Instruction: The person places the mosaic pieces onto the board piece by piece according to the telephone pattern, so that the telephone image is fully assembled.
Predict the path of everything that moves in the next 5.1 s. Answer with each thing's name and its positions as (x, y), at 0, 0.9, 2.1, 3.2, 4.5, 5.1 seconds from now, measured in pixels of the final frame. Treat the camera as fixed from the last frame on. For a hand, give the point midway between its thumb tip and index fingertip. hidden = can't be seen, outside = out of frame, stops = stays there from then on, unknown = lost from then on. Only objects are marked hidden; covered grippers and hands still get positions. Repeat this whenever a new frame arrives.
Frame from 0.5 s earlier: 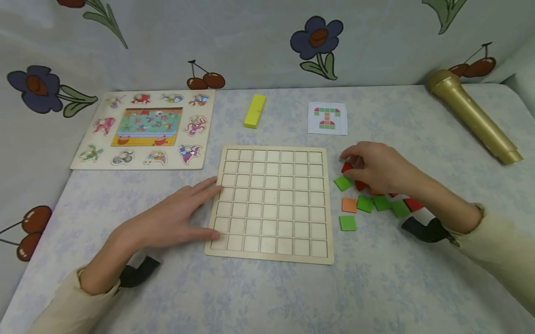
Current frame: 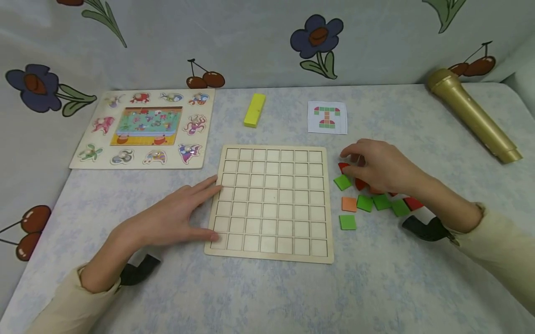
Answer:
red quarter-circle tile: (344, 167) (331, 170) (242, 166) stops
right hand: (346, 166) (335, 169) (245, 163) (254, 165) (351, 186) (344, 188)

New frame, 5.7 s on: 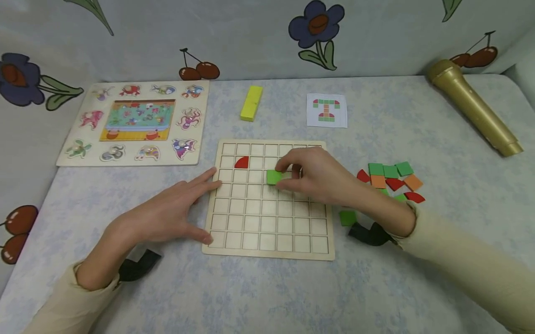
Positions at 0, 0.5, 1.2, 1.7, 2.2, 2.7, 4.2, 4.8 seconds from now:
light green square tile: (274, 177) (240, 175) stops
right hand: (281, 181) (247, 177) (245, 178) (257, 179) (324, 176) (374, 192) (381, 170) (372, 164)

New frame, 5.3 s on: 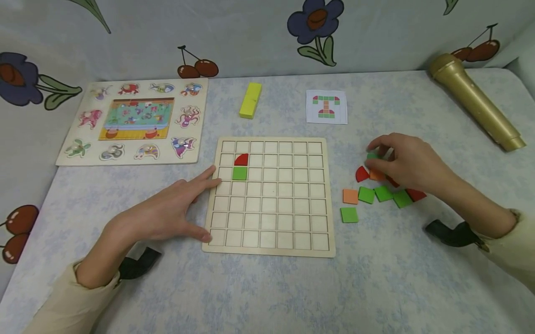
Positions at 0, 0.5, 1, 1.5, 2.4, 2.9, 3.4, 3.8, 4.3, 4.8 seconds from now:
dark green square tile: (373, 156) (371, 162) (366, 161) (364, 162) (311, 166) (269, 162) (253, 163) stops
right hand: (371, 159) (370, 163) (369, 161) (367, 165) (311, 169) (269, 162) (254, 163) stops

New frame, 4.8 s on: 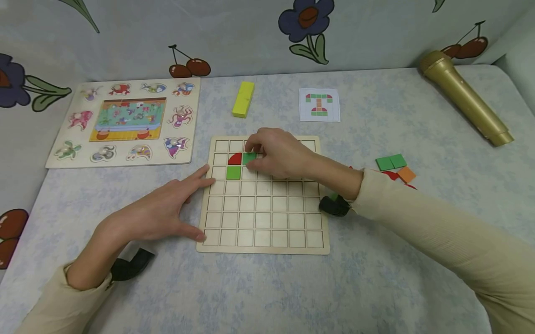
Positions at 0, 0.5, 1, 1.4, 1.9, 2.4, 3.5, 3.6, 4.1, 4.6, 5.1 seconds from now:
dark green square tile: (385, 163) (385, 163) (385, 163) (385, 163) (383, 161) (381, 161) (267, 153) (265, 154) stops
right hand: (251, 161) (288, 166) (356, 160) (387, 158) (390, 162) (387, 165) (272, 157) (271, 156) (271, 159) (270, 160) (292, 152)

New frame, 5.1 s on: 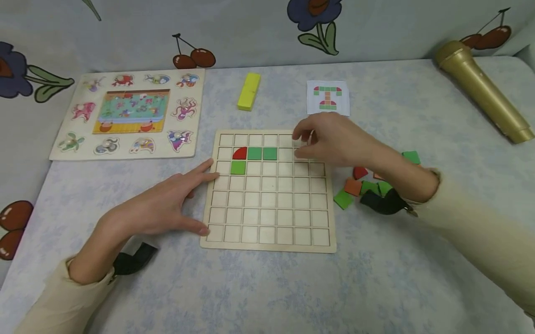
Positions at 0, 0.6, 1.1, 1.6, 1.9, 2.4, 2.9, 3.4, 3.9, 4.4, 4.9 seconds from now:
dark green square tile: (411, 158) (411, 158) (410, 156) (402, 154) (402, 156) (381, 153) (310, 155) (285, 150) stops
right hand: (299, 148) (401, 146) (411, 156) (402, 156) (404, 157) (383, 158) (313, 158) (287, 152) (287, 154) (293, 153) (350, 167)

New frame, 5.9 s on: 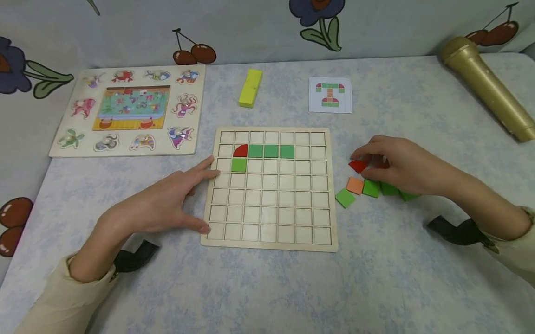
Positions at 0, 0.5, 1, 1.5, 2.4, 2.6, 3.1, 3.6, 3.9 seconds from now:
red quarter-circle tile: (358, 166) (356, 167) (322, 155) (302, 151) stops
right hand: (362, 169) (361, 172) (327, 160) (306, 153) (320, 155) (344, 159) (401, 172) (403, 176) (399, 181)

